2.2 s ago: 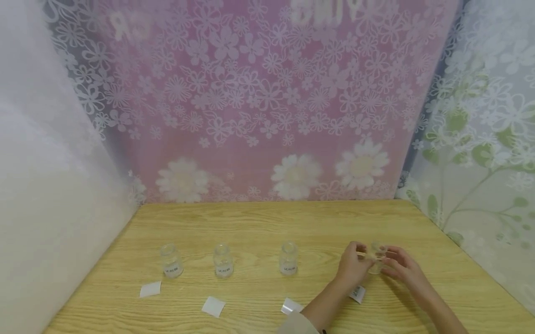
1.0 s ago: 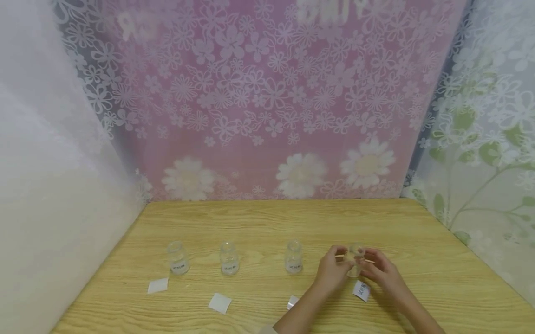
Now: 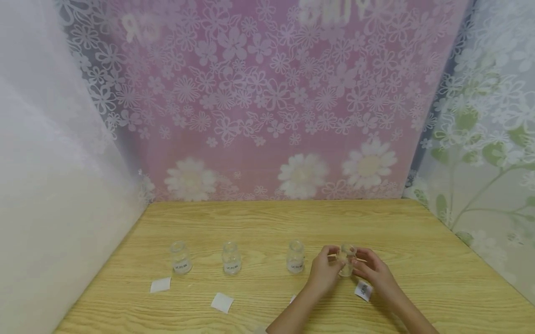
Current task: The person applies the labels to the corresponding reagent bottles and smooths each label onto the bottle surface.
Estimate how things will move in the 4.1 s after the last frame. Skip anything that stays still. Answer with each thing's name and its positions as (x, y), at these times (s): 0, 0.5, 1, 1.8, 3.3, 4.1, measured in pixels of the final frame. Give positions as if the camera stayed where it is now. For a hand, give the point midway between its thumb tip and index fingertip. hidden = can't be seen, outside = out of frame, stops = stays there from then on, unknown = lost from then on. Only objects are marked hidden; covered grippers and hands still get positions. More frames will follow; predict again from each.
left hand: (348, 253) (346, 251) (347, 260) (364, 289) (358, 285) (358, 280)
right hand: (358, 254) (356, 252) (371, 260) (368, 283) (365, 284) (369, 273)

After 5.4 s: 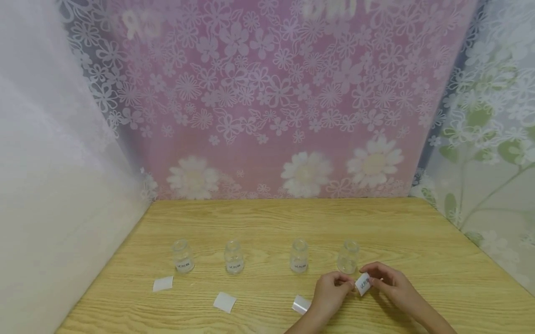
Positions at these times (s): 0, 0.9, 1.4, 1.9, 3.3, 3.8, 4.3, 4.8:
white printed sticker label: (363, 284) (360, 278) (356, 276) (357, 276) (374, 263) stops
left hand: (359, 281) (360, 278) (361, 277) (359, 275) (359, 294) (360, 297) (354, 299) (356, 291)
right hand: (369, 273) (368, 272) (362, 276) (367, 274) (388, 261) stops

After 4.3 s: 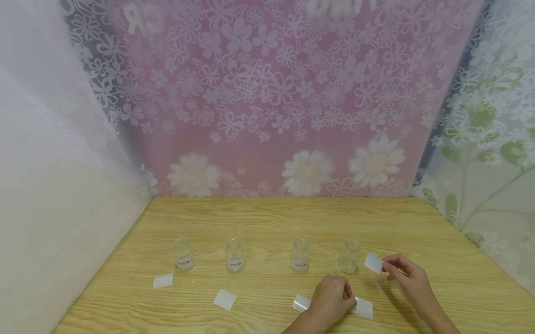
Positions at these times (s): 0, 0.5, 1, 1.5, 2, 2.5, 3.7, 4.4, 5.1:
white printed sticker label: (374, 263) (373, 264) (363, 272) (360, 270) (359, 270) (359, 270) (353, 266) stops
left hand: (355, 298) (357, 290) (365, 275) (363, 273) (360, 269) (357, 268) (351, 265) (351, 262) (350, 255)
right hand: (388, 262) (387, 263) (375, 268) (369, 268) (369, 267) (370, 266) (366, 265) (365, 264) (359, 259)

